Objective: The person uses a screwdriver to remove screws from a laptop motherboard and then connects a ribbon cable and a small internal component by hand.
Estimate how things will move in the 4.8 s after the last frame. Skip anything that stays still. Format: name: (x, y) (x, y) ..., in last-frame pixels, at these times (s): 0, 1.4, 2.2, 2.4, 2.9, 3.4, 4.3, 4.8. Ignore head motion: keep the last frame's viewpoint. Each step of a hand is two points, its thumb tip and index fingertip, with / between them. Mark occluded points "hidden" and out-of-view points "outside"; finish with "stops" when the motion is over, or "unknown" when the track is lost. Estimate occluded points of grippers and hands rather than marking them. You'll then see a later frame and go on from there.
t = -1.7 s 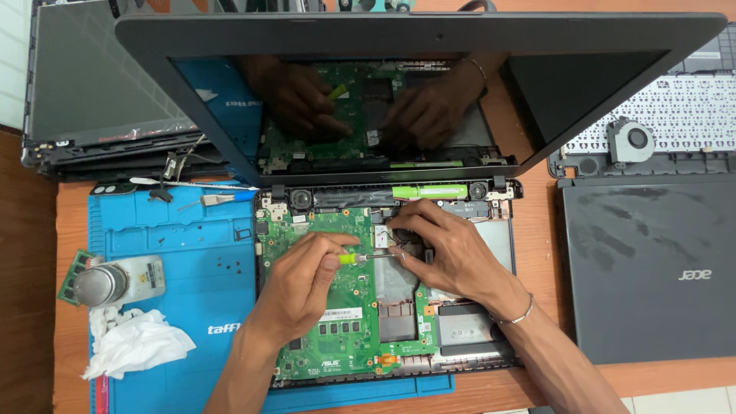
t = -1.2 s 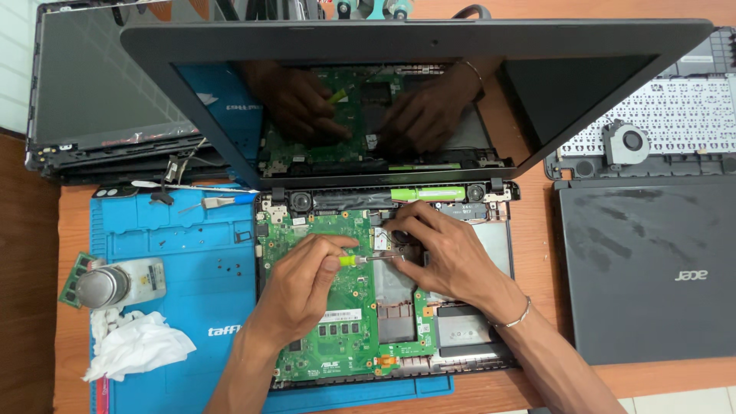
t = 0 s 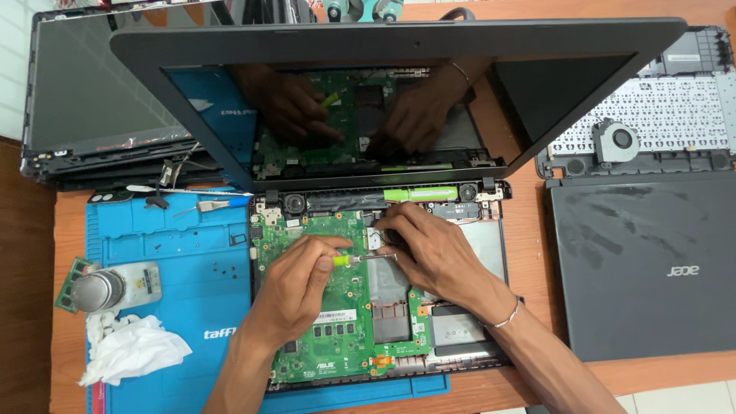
green-handled screwdriver: (345, 260) (346, 261) (346, 261) (346, 262) (346, 261) (345, 259) (216, 296) (196, 338)
left hand: (331, 253)/(335, 258) (332, 255)/(328, 263) (333, 254)/(330, 264) (333, 254)/(331, 263) (332, 254)/(330, 262) (329, 253)/(333, 259) (208, 311)/(196, 307) (194, 351)/(180, 349)
right hand: (382, 252)/(382, 228) (381, 253)/(380, 228) (384, 256)/(384, 228) (390, 256)/(387, 229) (389, 261)/(384, 234) (389, 258)/(381, 234) (364, 266)/(363, 238) (235, 307)/(220, 290)

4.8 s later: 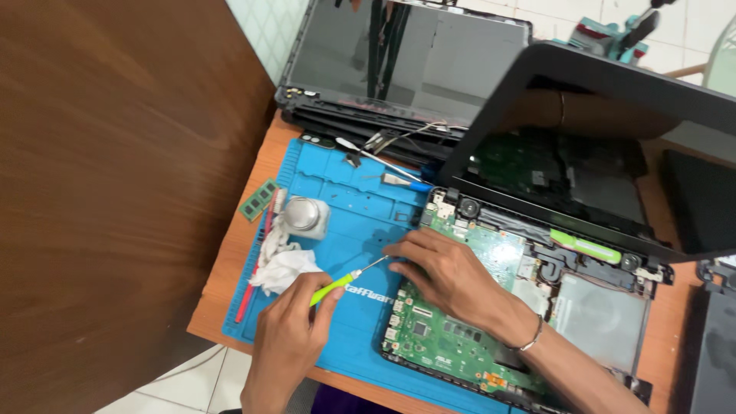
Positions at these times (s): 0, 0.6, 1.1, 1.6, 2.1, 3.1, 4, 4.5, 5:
green-handled screwdriver: (342, 282) (323, 276) (319, 273) (318, 277) (325, 281) (376, 282) (404, 283) (405, 228) (428, 205)
tiny black screw: hidden hidden hidden hidden hidden (430, 264) (450, 271) hidden hidden
left hand: (337, 292)/(325, 284) (320, 286)/(309, 282) (317, 285)/(306, 282) (315, 289)/(304, 285) (324, 293)/(312, 286) (366, 289)/(357, 280) (396, 289)/(387, 284) (400, 236)/(394, 227) (420, 213)/(419, 210)
right hand: (393, 274)/(386, 253) (375, 241)/(374, 231) (387, 226)/(379, 210) (398, 222)/(385, 205) (395, 249)/(392, 236) (432, 267)/(432, 266) (453, 276)/(451, 274) (458, 257)/(459, 234) (456, 256)/(455, 223)

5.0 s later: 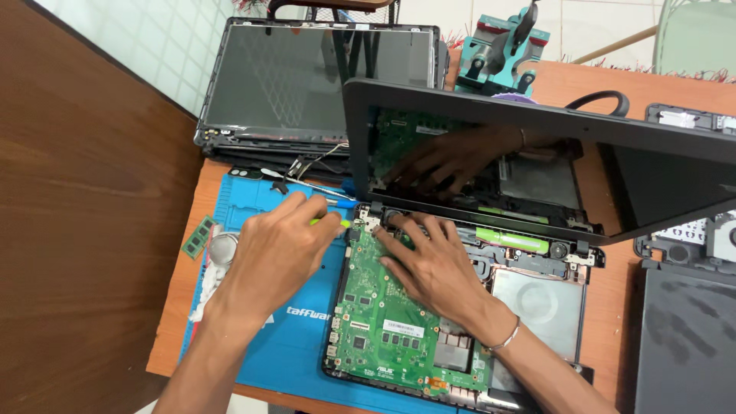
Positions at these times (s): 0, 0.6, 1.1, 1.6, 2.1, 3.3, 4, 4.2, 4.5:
green-handled screwdriver: (336, 223) (342, 217) (341, 217) (341, 218) (355, 232) (350, 239) (348, 218) (352, 216) (359, 218)
left hand: (329, 232)/(328, 230) (330, 223)/(334, 222) (325, 227)/(331, 224) (328, 227)/(329, 227) (349, 244)/(335, 240) (347, 250)/(338, 244) (344, 222)/(334, 225) (340, 221)/(337, 222) (352, 231)/(347, 214)

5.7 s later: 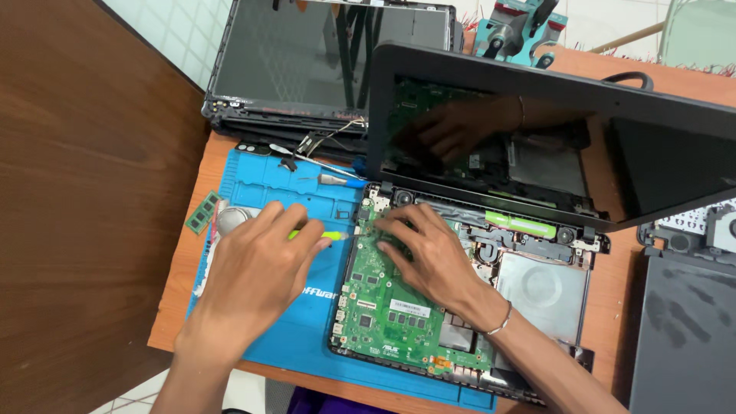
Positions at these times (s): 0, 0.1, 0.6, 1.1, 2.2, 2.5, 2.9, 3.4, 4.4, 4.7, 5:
green-handled screwdriver: (330, 236) (330, 241) (369, 258) (413, 263) (445, 259) (447, 257) hidden hidden hidden hidden hidden
left hand: (325, 247)/(308, 244) (324, 251)/(308, 250) (361, 269)/(351, 261) (401, 275)/(393, 265) (427, 271)/(440, 263) (433, 274)/(444, 263) (455, 286)/(461, 276) (464, 295)/(467, 288) (453, 290)/(455, 281) (463, 293)/(465, 280) (442, 280)/(444, 276)
right hand: (383, 249)/(377, 227) (378, 254)/(376, 232) (478, 275)/(479, 257) (469, 274)/(473, 254) (468, 275)/(471, 256) (468, 274)/(470, 255) (473, 281)/(478, 260) (476, 286)/(483, 260) stops

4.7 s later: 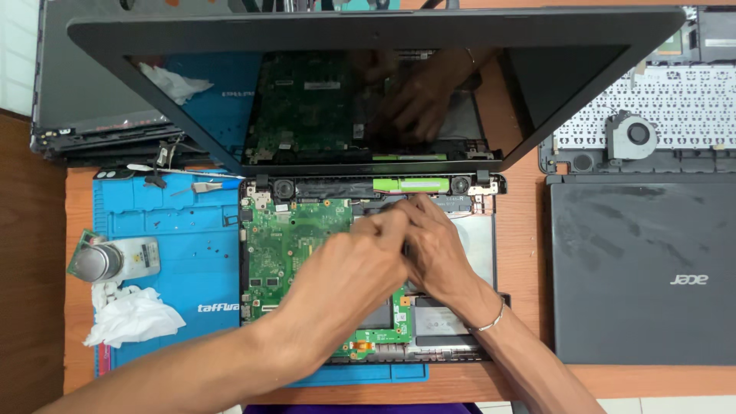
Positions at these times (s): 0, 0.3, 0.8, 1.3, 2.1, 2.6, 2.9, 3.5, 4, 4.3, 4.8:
green-handled screwdriver: hidden hidden hidden hidden (250, 282) (177, 325) (148, 332) (143, 308) (141, 302) (133, 305) (140, 320)
left hand: (353, 265)/(352, 251) (331, 257)/(330, 254) (326, 259)/(327, 252) (324, 249)/(327, 235) (240, 293)/(234, 285) (169, 338)/(164, 333) (143, 345)/(135, 343) (140, 320)/(133, 316) (138, 314)/(130, 309) (129, 321)/(120, 313) (131, 331)/(125, 325)
right hand: (389, 251)/(381, 226) (388, 250)/(380, 224) (389, 251)/(379, 226) (377, 244)/(373, 217) (314, 286)/(308, 251) (242, 302)/(242, 289) (229, 294)/(227, 283) (222, 286)/(216, 272) (215, 264)/(203, 250) (204, 262)/(197, 255) (206, 281)/(201, 272)

